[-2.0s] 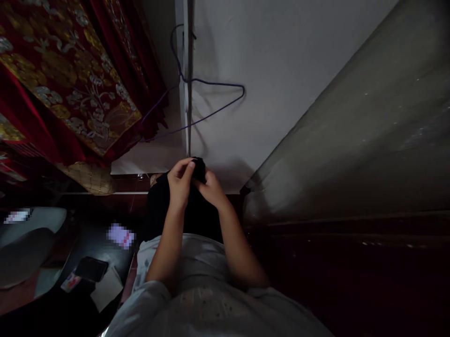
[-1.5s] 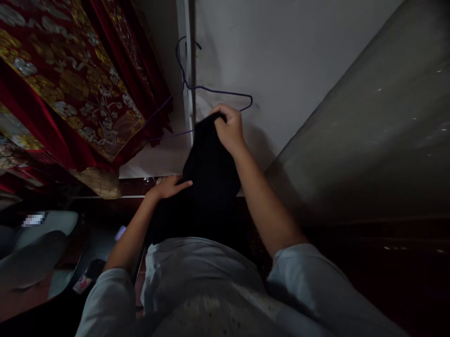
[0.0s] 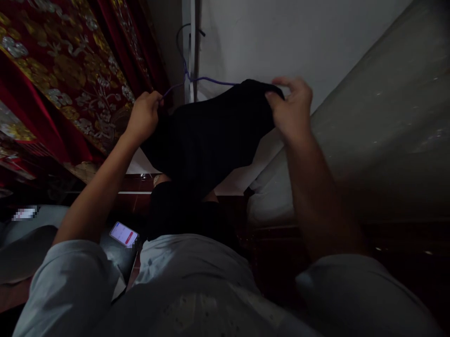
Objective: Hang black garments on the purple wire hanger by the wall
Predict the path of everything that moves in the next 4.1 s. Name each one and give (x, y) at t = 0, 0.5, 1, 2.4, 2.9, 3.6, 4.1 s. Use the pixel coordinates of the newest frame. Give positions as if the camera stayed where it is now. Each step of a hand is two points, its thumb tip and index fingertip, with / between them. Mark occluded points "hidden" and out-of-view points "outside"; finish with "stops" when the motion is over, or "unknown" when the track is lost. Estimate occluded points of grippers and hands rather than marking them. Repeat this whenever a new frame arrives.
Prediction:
black garment: (207, 139) (214, 139) (207, 134) (173, 178) (192, 134) (195, 145) (185, 139)
purple wire hanger: (195, 89) (198, 86) (194, 82) (179, 101) (200, 73) (199, 89) (195, 96)
left hand: (164, 99)/(160, 106) (172, 94)/(169, 89) (166, 106)/(162, 104) (173, 131)/(177, 127) (168, 139)/(181, 116) (186, 163)/(184, 159) (202, 179)/(186, 162)

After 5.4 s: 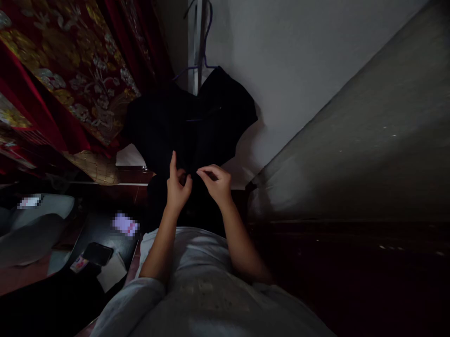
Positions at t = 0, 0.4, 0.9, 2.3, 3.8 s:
black garment: (190, 133) (190, 132) (187, 131) (203, 137) (182, 162)
left hand: (192, 174)/(174, 152) (190, 178)/(179, 153) (194, 173)/(193, 177) (155, 153)/(161, 160) (152, 157)/(143, 163)
right hand: (199, 170)/(198, 172) (195, 172)/(195, 174) (203, 120)/(204, 133) (223, 153)/(222, 161) (211, 117)/(213, 117)

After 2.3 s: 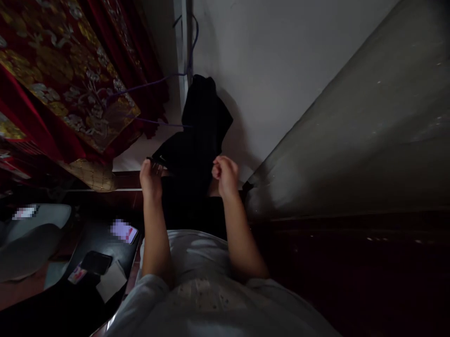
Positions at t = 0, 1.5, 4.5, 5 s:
black garment: (195, 140) (178, 165) (139, 175) (175, 145)
purple wire hanger: (179, 89) (179, 89) (111, 113) (158, 119)
left hand: (150, 158)/(156, 164) (148, 162)/(139, 168) (131, 123)/(133, 134) (134, 69)/(120, 19)
right hand: (216, 155)/(216, 163) (203, 121)/(206, 121) (210, 128)/(209, 105) (251, 55)/(233, 78)

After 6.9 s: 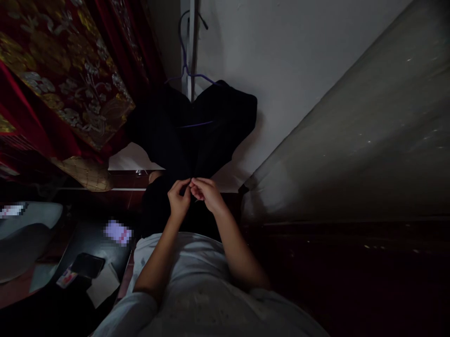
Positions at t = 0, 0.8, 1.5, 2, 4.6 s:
black garment: (193, 136) (189, 144) (187, 150) (195, 133) (191, 162)
left hand: (189, 186)/(193, 182) (185, 117)/(186, 97) (193, 93)/(188, 89) (136, 150)/(147, 155) (155, 166)/(151, 171)
right hand: (191, 180)/(190, 187) (197, 96)/(196, 113) (188, 110)/(193, 126) (197, 152)/(201, 167) (211, 116)/(222, 123)

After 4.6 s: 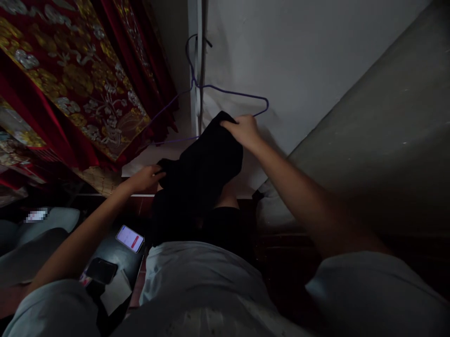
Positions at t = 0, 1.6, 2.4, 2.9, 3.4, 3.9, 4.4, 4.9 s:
black garment: (202, 168) (213, 154) (202, 153) (206, 151) (169, 228) (168, 230) (204, 168) (208, 147)
purple wire hanger: (198, 103) (194, 95) (187, 91) (144, 105) (189, 165) (173, 167) (214, 91) (214, 89)
left hand: (167, 173)/(163, 178) (160, 109)/(161, 112) (160, 107)/(163, 106) (154, 116)/(163, 113) (201, 173)/(203, 191) (208, 173)/(197, 187) (131, 138)/(143, 136) (188, 176)/(198, 157)

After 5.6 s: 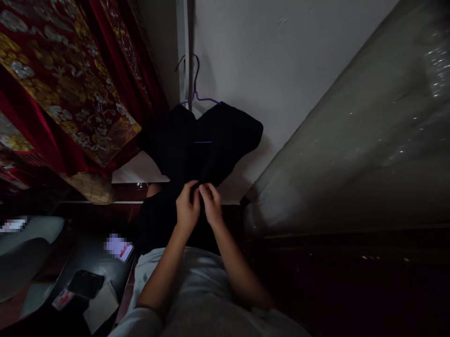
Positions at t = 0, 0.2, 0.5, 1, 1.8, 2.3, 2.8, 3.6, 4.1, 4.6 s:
black garment: (199, 150) (196, 150) (198, 151) (191, 152) (197, 163) (195, 138) (197, 144) (207, 167) (196, 190) (198, 185)
left hand: (197, 189)/(196, 180) (192, 190)/(178, 177) (195, 191)/(197, 187) (198, 190)/(202, 191) (200, 112)/(195, 118) (128, 119)/(132, 123) unknown
right hand: (201, 185)/(201, 189) (196, 186)/(198, 185) (198, 187)/(199, 188) (197, 146)/(201, 154) (203, 128)/(206, 134) (190, 145)/(194, 152) (196, 168)/(200, 176) (211, 174)/(213, 183) (185, 193)/(186, 189) (203, 154)/(202, 154)

